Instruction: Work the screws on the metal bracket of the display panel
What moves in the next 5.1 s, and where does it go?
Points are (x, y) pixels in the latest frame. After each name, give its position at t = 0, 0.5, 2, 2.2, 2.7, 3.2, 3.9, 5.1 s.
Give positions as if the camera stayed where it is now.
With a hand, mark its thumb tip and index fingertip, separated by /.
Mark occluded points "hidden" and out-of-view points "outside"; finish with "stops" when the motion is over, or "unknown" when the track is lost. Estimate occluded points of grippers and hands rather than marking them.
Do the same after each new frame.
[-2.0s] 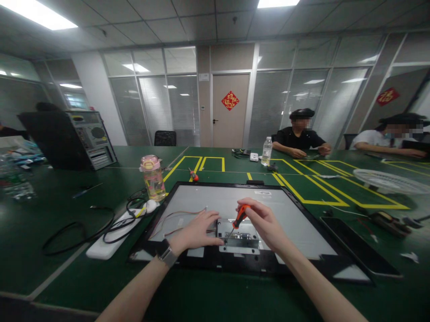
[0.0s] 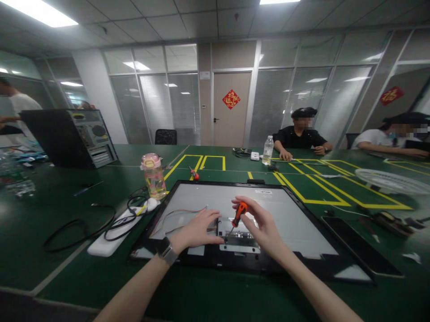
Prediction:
orange and black screwdriver: (236, 221) (237, 220) (239, 218) (248, 210) (261, 213) (261, 217) (278, 210) (270, 229)
right hand: (240, 215)/(235, 199) (239, 213)/(237, 199) (243, 213)/(241, 198) (252, 202)/(256, 192) (260, 200)/(264, 193) (259, 208)/(264, 198) (268, 203)/(268, 190) (338, 230)/(357, 223)

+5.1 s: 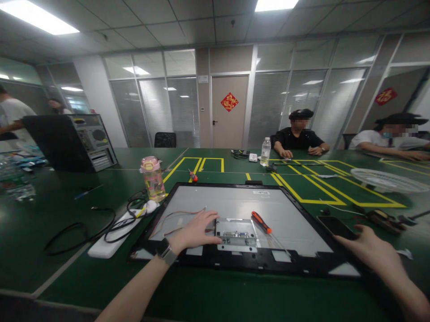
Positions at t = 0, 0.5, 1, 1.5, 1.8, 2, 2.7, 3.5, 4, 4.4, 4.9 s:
orange and black screwdriver: (267, 229) (267, 229) (267, 229) (262, 223) (268, 202) (265, 206) (272, 206) stops
smartphone with orange back: (351, 241) (353, 250) (354, 247) (353, 242) stops
left hand: (221, 245)/(221, 217) (220, 241)/(220, 216) (220, 239)/(220, 217) (221, 242)/(220, 216) (221, 242)/(220, 216) (221, 242)/(220, 216) (244, 239)/(248, 244) (229, 234)/(233, 239) (227, 240)/(229, 245) (226, 241)/(229, 246) (221, 233)/(224, 235)
right hand: (334, 229)/(352, 222) (391, 254)/(379, 243) (396, 251)/(388, 241) (263, 226)/(256, 215) (263, 199)/(260, 194) (266, 200)/(267, 192) (272, 198)/(280, 196) (273, 197)/(283, 194) (271, 198)/(280, 196) stops

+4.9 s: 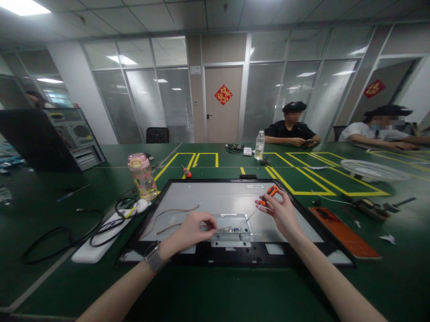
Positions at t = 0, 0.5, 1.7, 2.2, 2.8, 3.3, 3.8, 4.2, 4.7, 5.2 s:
orange and black screwdriver: (263, 200) (264, 200) (263, 201) (262, 200) (256, 205) (250, 210) (241, 211) (248, 212) (249, 214) (250, 215)
left hand: (214, 230)/(217, 232) (216, 230)/(219, 232) (220, 237)/(219, 243) (217, 237)/(218, 244) (210, 219)/(216, 215) (210, 220)/(216, 216) (215, 212)/(217, 214) stops
right hand: (263, 194)/(272, 190) (263, 193)/(272, 191) (263, 194)/(271, 191) (264, 192)/(271, 190) (254, 201)/(261, 191) (247, 212)/(252, 192) (244, 192)/(238, 192) (257, 195)/(251, 194) stops

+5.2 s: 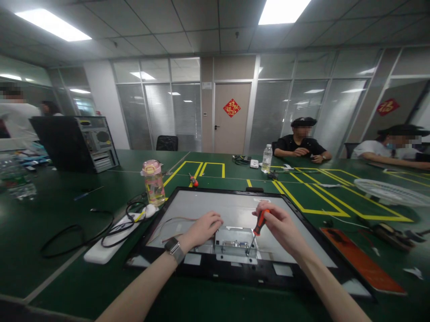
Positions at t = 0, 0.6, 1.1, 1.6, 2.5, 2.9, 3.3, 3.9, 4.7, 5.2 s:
right hand: (265, 212)/(260, 209) (265, 210)/(256, 205) (263, 211)/(253, 203) (260, 212)/(255, 204) (264, 214)/(258, 215) (262, 216)/(256, 212) (261, 216)/(255, 213) (256, 218)/(253, 208) (259, 214)/(253, 203) (261, 211)/(254, 205)

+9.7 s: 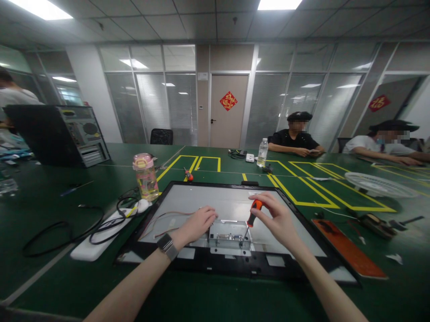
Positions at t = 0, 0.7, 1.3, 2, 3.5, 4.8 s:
right hand: (253, 208)/(250, 199) (256, 207)/(250, 203) (256, 209)/(252, 206) (258, 209)/(251, 206) (262, 203)/(252, 205) (253, 209)/(247, 200)

